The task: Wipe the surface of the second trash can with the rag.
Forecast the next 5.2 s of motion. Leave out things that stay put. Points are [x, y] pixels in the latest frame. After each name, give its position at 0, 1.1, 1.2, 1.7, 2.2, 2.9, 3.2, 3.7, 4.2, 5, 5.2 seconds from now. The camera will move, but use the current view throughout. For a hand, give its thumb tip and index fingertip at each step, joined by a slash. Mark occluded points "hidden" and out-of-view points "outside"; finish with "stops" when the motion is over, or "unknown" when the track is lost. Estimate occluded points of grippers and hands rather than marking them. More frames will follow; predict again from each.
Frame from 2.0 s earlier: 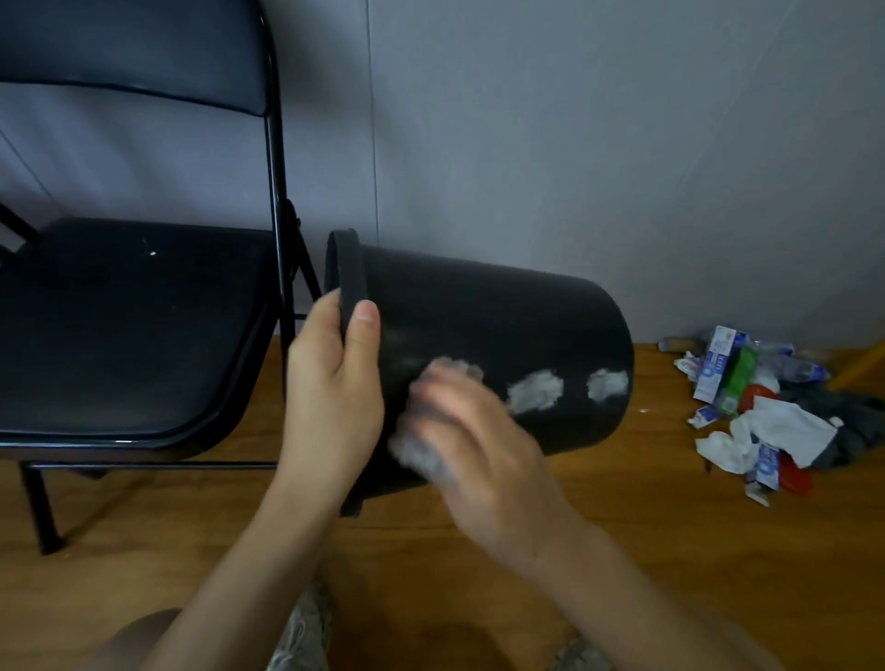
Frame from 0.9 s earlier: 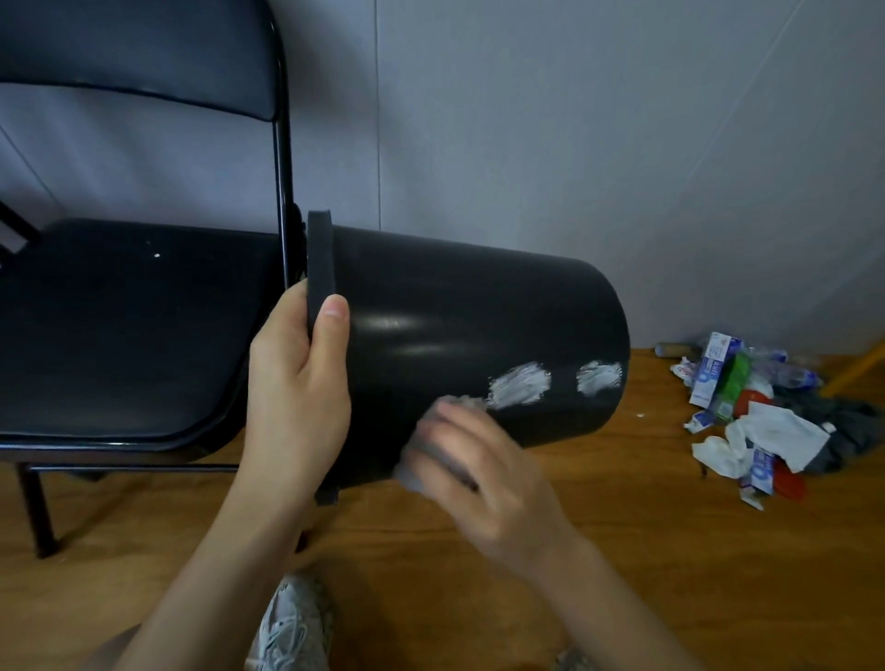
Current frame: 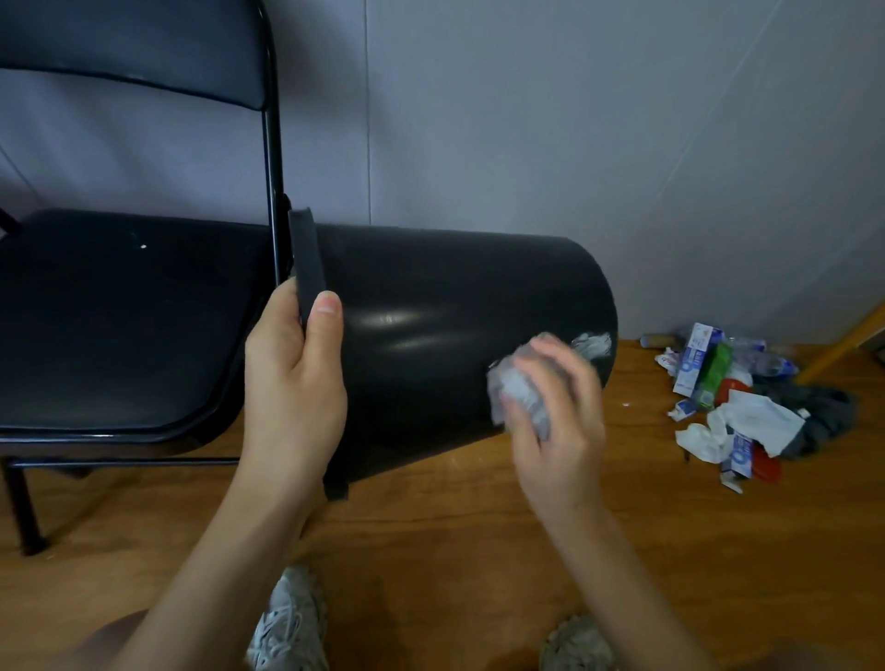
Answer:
black plastic trash can: [449, 339] [488, 335] [479, 338] [475, 346] [484, 343] [478, 344] [463, 344] [461, 356] [456, 361] stops
gray rag: [520, 389] [522, 385] [458, 424] [493, 427] [512, 429] [486, 419] [577, 389] [562, 407] [590, 378] [559, 435] [595, 363]
left hand: [330, 288]/[362, 294] [374, 294]/[406, 299] [362, 291]/[397, 304] [370, 298]/[399, 294] [365, 296]/[401, 300] [349, 295]/[386, 301] [329, 280]/[372, 281] [338, 289]/[374, 295] [339, 292]/[373, 296] [326, 286]/[363, 290] [324, 285]/[363, 288]
right hand: [514, 379]/[520, 352] [513, 376]/[522, 345] [443, 417]/[448, 387] [483, 417]/[492, 384] [499, 417]/[510, 388] [471, 412]/[475, 384] [567, 378]/[580, 347] [554, 402]/[559, 368] [585, 365]/[596, 338] [552, 428]/[560, 400] [589, 352]/[601, 324]

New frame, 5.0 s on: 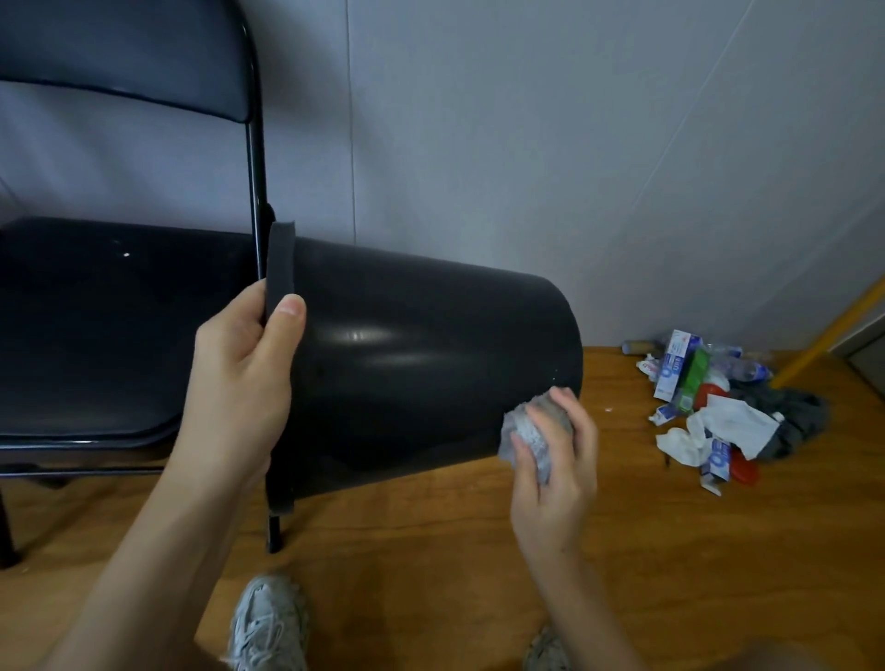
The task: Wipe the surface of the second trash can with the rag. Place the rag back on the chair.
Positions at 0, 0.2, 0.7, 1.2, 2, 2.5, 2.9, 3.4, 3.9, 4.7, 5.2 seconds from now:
black plastic trash can: [422, 364] [418, 360] [412, 358] [450, 353] [451, 354] [455, 359] [491, 365] [519, 348] [507, 317] [491, 341] [495, 330]
gray rag: [528, 434] [562, 365] [560, 366] [387, 450] [412, 439] [618, 403] [691, 413] [635, 410] [654, 401] [607, 391] [605, 394]
left hand: [298, 291]/[334, 294] [296, 289]/[333, 293] [294, 292]/[331, 293] [317, 299]/[348, 328] [372, 322]/[393, 338] [353, 308]/[391, 302] [444, 314]/[475, 315] [491, 301]/[519, 305] [548, 298]/[543, 275] [518, 379]/[535, 358] [544, 358]/[545, 337]
right hand: [521, 427]/[529, 400] [556, 354]/[568, 328] [548, 353]/[560, 332] [357, 451]/[365, 420] [378, 436]/[391, 408] [610, 388]/[619, 381] [677, 399]/[686, 392] [621, 401]/[632, 383] [640, 389]/[649, 387] [595, 381]/[600, 382] [594, 382]/[599, 384]

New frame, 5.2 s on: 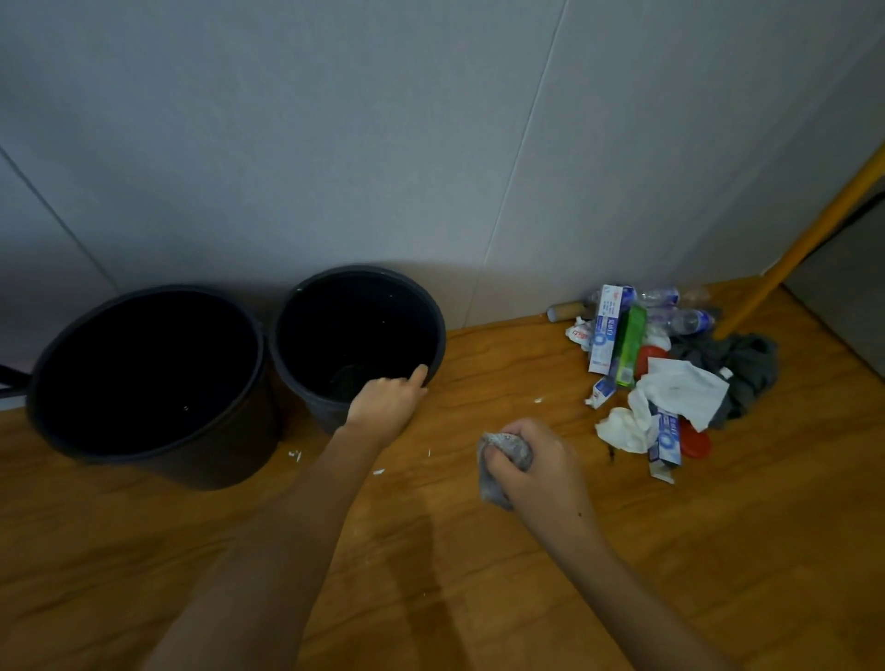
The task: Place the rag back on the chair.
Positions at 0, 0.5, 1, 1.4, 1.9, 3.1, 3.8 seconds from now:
gray rag: [502, 466] [454, 473] outside hidden hidden hidden outside
left hand: [425, 384]/[424, 350] [409, 453]/[422, 419] outside unknown
right hand: [485, 444]/[490, 451] [434, 440]/[441, 453] outside unknown

